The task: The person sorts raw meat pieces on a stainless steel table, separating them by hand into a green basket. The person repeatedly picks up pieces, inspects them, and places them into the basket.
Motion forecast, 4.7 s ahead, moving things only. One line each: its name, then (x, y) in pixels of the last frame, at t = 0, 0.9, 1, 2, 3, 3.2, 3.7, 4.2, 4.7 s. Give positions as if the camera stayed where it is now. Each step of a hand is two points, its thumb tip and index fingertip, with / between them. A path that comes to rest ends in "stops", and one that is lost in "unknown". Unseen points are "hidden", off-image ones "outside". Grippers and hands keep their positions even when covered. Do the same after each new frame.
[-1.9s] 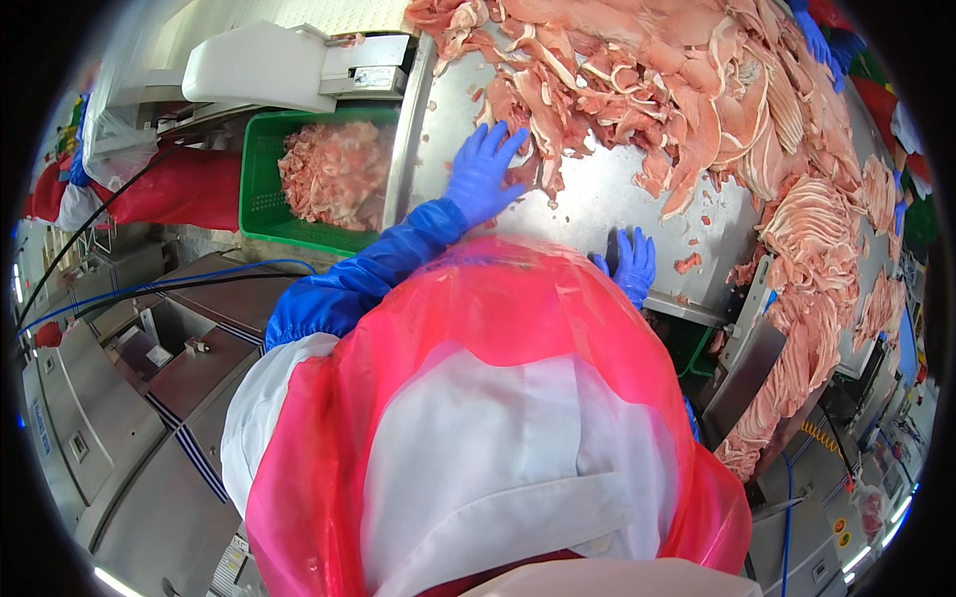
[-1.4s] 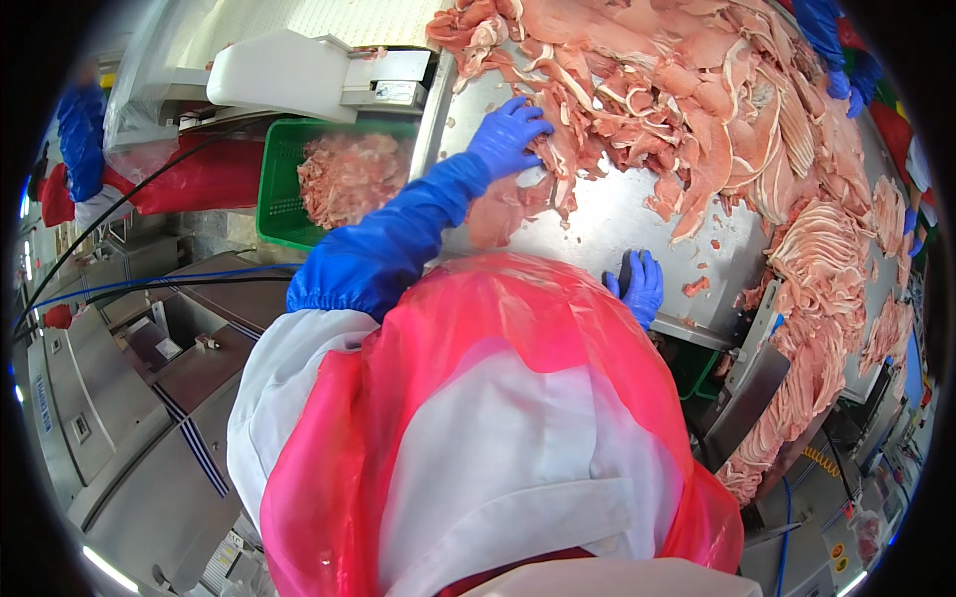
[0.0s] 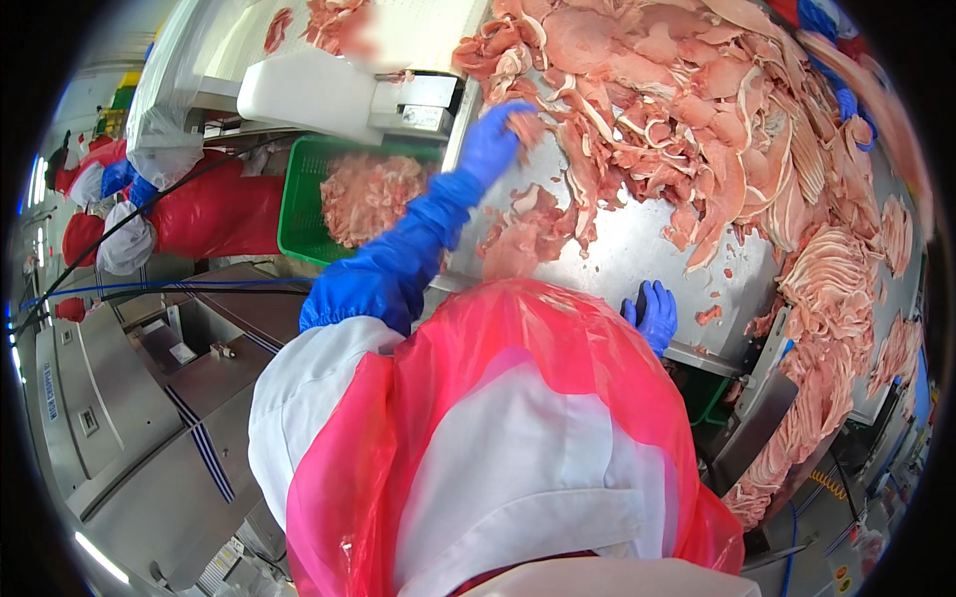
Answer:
small pink meat piece: (523, 127) (276, 29) (276, 29) (276, 29) (276, 29) (276, 29) (276, 29) (276, 29) hidden
bunch of fatty meat strips: (586, 157) (586, 157) (586, 157) (574, 115) (399, 4) (261, 17) stops
folded fat-edged meat slice: hidden (644, 141) (644, 141) (644, 141) (644, 141) (646, 141) (566, 66) outside outside
left hand: (517, 127)/(528, 109) (489, 36)/(494, 19) (477, 29)/(476, 10) (528, 81)/(544, 62) (501, 26)/(501, 5) (618, 174)/(650, 142) (494, 56)/(498, 35) (518, 254)/(552, 240) (522, 84)/(530, 74)

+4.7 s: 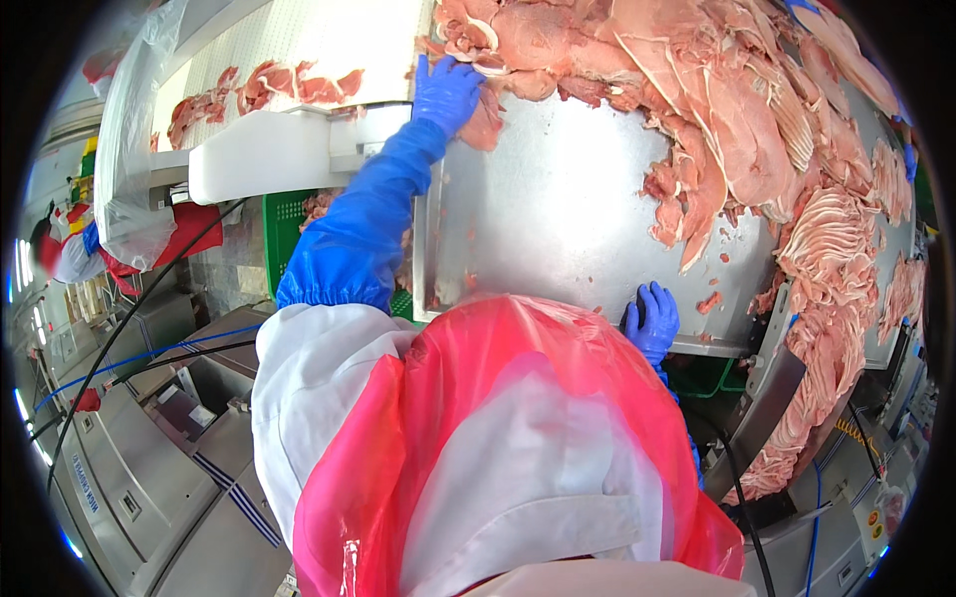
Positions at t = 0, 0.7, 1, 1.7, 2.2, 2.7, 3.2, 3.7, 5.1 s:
thin torn meat slice: (460, 52) (420, 28) (350, 33) (350, 33) hidden hidden hidden hidden hidden
broad ragged meat slice: hidden (503, 37) (514, 34) (373, 40) (302, 0) (302, 0) (302, 0) (302, 0) hidden
broad pink meat slice: hidden hidden hidden (530, 33) (548, 34) (490, 58) (346, 29) (271, 43) (271, 43)
oval pink meat slice: hidden hidden hidden hidden hidden hidden (572, 26) (574, 12) (252, 60)
left hand: (481, 96)/(488, 83) (406, 33)/(407, 2) (538, 6)/outside (322, 8)/outside (569, 0)/outside (494, 4)/outside (333, 13)/(309, 8) outside (501, 67)/(511, 52)

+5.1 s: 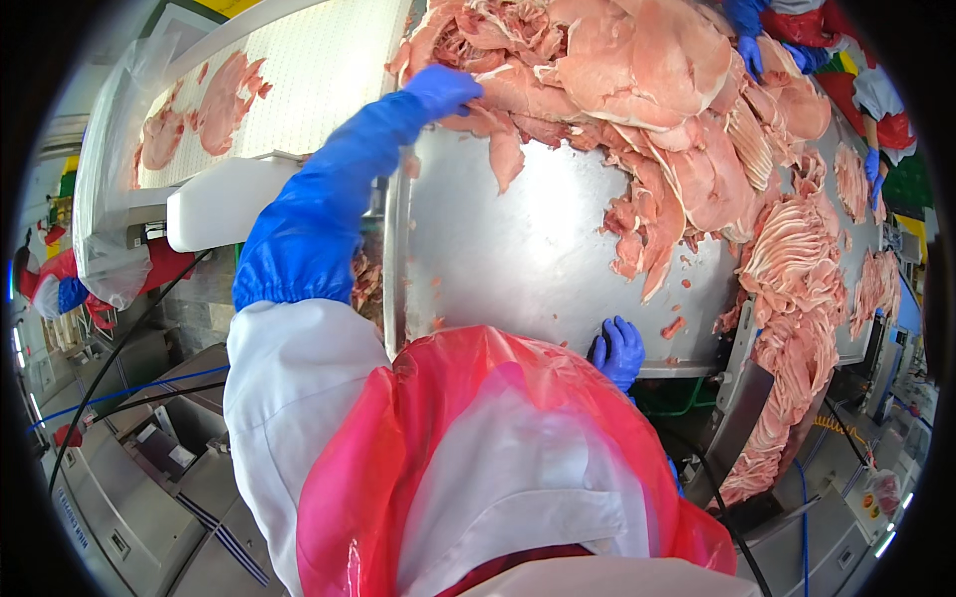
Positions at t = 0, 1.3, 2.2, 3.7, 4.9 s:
narrow pink meat slice: (463, 113) (300, 80) (157, 157) hidden hidden
small oval meat slice: hidden (508, 87) (265, 74) (208, 115) (208, 115)
long pink meat slice: hidden hidden hidden (658, 72) (260, 102)
left hand: (465, 110)/(475, 94) (278, 75)/(254, 67) (267, 51)/(261, 41) (654, 82)/(619, 36) (570, 153)/(574, 139)
right hand: (604, 339)/(611, 324) (600, 342)/(607, 325) (602, 338)/(609, 325) (600, 340)/(608, 326) (719, 139)/(732, 144)

